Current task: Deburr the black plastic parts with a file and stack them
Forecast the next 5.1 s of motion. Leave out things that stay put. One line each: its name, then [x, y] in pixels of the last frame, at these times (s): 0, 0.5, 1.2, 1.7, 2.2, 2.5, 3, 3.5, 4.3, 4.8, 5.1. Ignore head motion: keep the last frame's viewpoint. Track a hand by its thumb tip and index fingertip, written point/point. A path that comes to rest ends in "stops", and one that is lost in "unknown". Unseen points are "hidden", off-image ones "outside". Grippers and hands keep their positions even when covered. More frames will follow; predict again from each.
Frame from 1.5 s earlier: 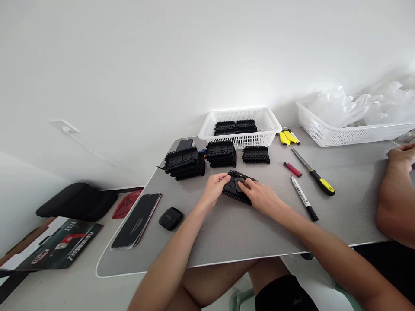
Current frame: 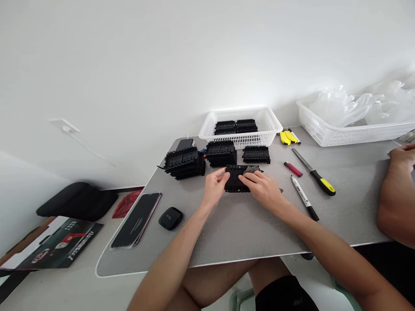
black plastic part: [238, 179] [238, 175] [235, 173] [243, 187] [249, 175] [249, 172] [244, 169] [243, 167] [247, 169] stops
gray cloth: [252, 172] [257, 169] [283, 187] [290, 195] stops
white marker with black cap: [304, 198] [304, 198] [304, 198] [304, 198] [304, 198] [304, 198] [307, 192] [309, 189] [271, 170] [268, 172] [268, 172]
left hand: [232, 173]/[233, 168] [228, 170]/[228, 166] [222, 168]/[220, 165] [233, 173]/[229, 173] [241, 178]/[242, 172] [244, 182]/[242, 168] [241, 179]/[238, 171] [240, 178]/[237, 170] [244, 180]/[241, 172] stops
right hand: [252, 182]/[241, 178] [256, 179]/[249, 178] [281, 173]/[277, 177] [255, 179]/[251, 181] [257, 176]/[255, 178] [258, 174]/[255, 173] [276, 172]/[276, 174] [305, 180]/[302, 176] [256, 175]/[259, 179] [253, 178]/[256, 182] [253, 177]/[256, 182]

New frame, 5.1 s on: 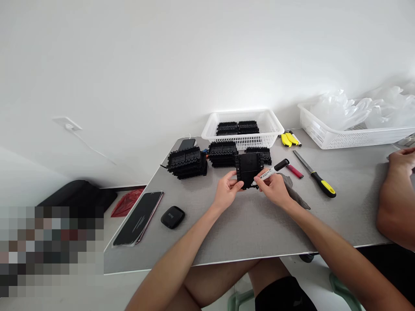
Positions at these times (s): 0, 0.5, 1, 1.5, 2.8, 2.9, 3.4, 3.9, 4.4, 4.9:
black plastic part: [249, 170] [250, 171] [250, 171] [251, 172] [258, 179] [258, 179] [259, 179] [250, 173] [241, 167] [260, 179]
white marker with black cap: [271, 172] [272, 170] [277, 187] [276, 186] [282, 181] [281, 181] [282, 183] [300, 185] [296, 188] [301, 201]
left hand: [247, 181]/[243, 174] [247, 181]/[243, 173] [247, 181]/[243, 174] [249, 182]/[244, 175] [255, 188]/[251, 180] [255, 188]/[252, 180] [255, 189]/[252, 179] [246, 182]/[243, 174] [238, 176]/[236, 170] [247, 177]/[249, 172]
right hand: [255, 178]/[257, 182] [256, 177]/[260, 182] [259, 181]/[261, 182] [259, 179]/[260, 182] [266, 172]/[266, 170] [266, 172]/[266, 171] [266, 172]/[266, 170] [301, 185]/[292, 170] [302, 195]/[293, 194] [268, 157]/[262, 154]

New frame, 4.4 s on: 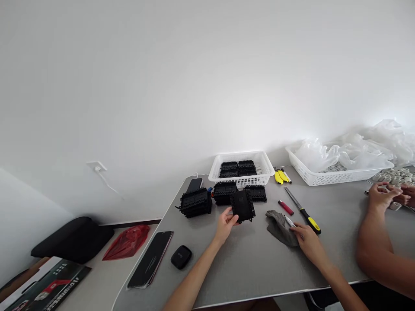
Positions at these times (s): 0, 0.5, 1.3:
black plastic part: [243, 206] [257, 218] [246, 161]
white marker with black cap: [291, 224] [297, 236] [297, 236]
left hand: [240, 214]/[238, 207] [247, 217]/[248, 211] [239, 159]/[235, 157]
right hand: [296, 230]/[289, 229] [262, 199]/[258, 196] [251, 159]/[252, 160]

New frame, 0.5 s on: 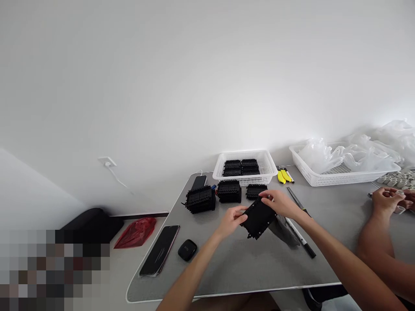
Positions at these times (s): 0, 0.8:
black plastic part: [259, 218] [249, 161]
left hand: [249, 216]/[250, 210] [242, 158]/[238, 156]
right hand: [264, 200]/[260, 196] [254, 158]/[255, 160]

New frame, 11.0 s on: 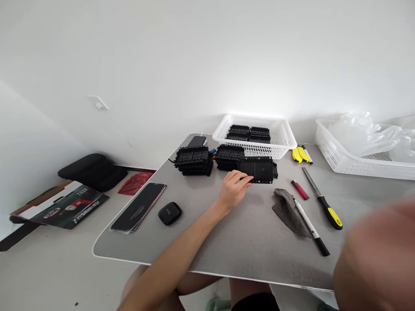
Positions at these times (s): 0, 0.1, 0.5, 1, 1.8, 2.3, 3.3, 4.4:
black plastic part: [257, 170] [257, 171] [261, 176] [260, 176] [257, 174] [259, 174] [263, 176] [265, 175]
red lighter: [300, 190] [300, 190] [300, 190] [291, 186] [279, 180] [255, 185] stops
left hand: [251, 183]/[254, 180] [251, 185]/[254, 181] [256, 191]/[253, 174] [255, 189]/[249, 171] [254, 186]/[246, 168] [255, 187]/[247, 170] [256, 192]/[257, 177] [257, 192]/[260, 180]

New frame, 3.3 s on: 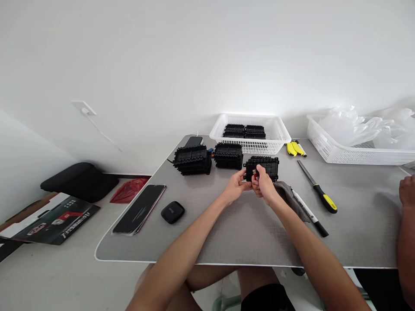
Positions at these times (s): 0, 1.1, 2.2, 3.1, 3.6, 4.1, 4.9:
red lighter: [255, 175] [255, 174] [281, 172] [287, 166] [284, 166] [275, 170] [267, 172]
right hand: [258, 167]/[258, 182] [257, 170]/[259, 181] [280, 166]/[280, 177] [273, 163]/[279, 171] [274, 162]/[272, 167] [277, 161]/[274, 179] [266, 167]/[267, 180]

